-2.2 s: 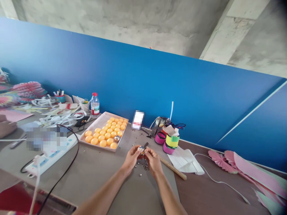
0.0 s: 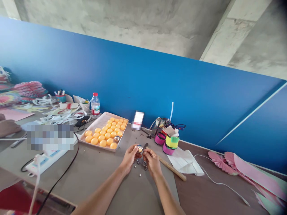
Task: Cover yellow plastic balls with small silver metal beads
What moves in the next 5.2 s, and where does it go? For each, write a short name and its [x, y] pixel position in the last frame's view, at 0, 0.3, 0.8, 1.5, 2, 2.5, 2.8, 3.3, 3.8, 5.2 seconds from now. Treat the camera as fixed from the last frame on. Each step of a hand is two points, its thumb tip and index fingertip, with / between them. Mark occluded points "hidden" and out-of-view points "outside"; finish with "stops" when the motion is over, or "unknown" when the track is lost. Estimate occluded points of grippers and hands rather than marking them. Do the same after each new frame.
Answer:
right hand: [145, 152]/[144, 153] [143, 153]/[143, 153] [142, 153]/[142, 155] [142, 153]/[141, 154] [142, 153]/[143, 155] [151, 150]/[151, 151] [146, 152]/[146, 150] [146, 151]/[146, 150] [142, 153]/[142, 153] [149, 149]/[149, 152]

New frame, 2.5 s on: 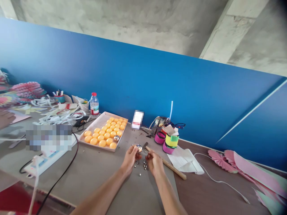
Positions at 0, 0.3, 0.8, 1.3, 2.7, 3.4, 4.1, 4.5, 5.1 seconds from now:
right hand: [151, 150]/[150, 151] [145, 151]/[146, 149] [145, 150]/[145, 150] [142, 152]/[141, 153] [149, 149]/[149, 152] [147, 157]/[145, 154] [144, 159]/[141, 160] [144, 158]/[143, 155] [146, 154]/[143, 156]

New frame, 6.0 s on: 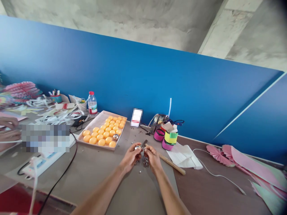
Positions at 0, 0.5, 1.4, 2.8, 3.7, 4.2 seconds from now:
yellow ball partly covered with silver beads: [138, 148] [139, 150] [139, 148] [137, 142] [138, 145] [138, 144]
left hand: [141, 148]/[141, 144] [143, 151]/[143, 148] [142, 152]/[139, 142] [135, 142]/[139, 141] [134, 143]/[140, 142] [137, 146]/[137, 142]

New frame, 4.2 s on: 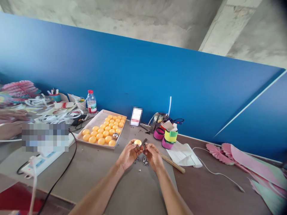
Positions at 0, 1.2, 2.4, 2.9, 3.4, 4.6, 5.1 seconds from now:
left hand: [137, 145]/[137, 141] [141, 147]/[140, 140] [143, 149]/[141, 143] [141, 146]/[140, 142] stops
right hand: [148, 146]/[148, 149] [144, 147]/[143, 149] [144, 147]/[145, 151] [147, 146]/[147, 147] [144, 155]/[142, 153] [144, 152]/[142, 150] [143, 150]/[143, 151]

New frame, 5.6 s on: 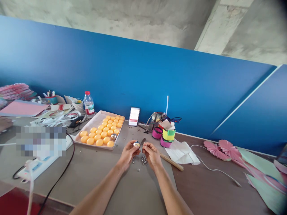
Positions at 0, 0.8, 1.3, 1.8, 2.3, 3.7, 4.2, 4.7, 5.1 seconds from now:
left hand: [139, 145]/[137, 142] [141, 149]/[139, 142] [141, 151]/[140, 144] [137, 144]/[137, 141] [134, 142]/[135, 141] [133, 142]/[135, 140] [135, 144]/[135, 141] [138, 145]/[137, 141] [139, 146]/[138, 141]
right hand: [145, 146]/[145, 145] [142, 148]/[142, 149] [141, 148]/[144, 149] [144, 152]/[142, 148] [138, 156]/[139, 153] [143, 147]/[142, 146] [143, 148]/[144, 147] [142, 148]/[142, 147] [141, 148]/[141, 149]

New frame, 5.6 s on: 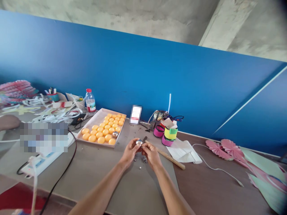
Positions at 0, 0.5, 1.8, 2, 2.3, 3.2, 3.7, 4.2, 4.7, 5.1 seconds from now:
right hand: [143, 146]/[142, 147] [142, 147]/[144, 147] [144, 150]/[142, 150] [145, 147]/[145, 147] [144, 144]/[144, 146] [143, 146]/[143, 148] [143, 146]/[144, 148] [143, 147]/[144, 148] [148, 143]/[149, 145] [152, 144]/[151, 143]

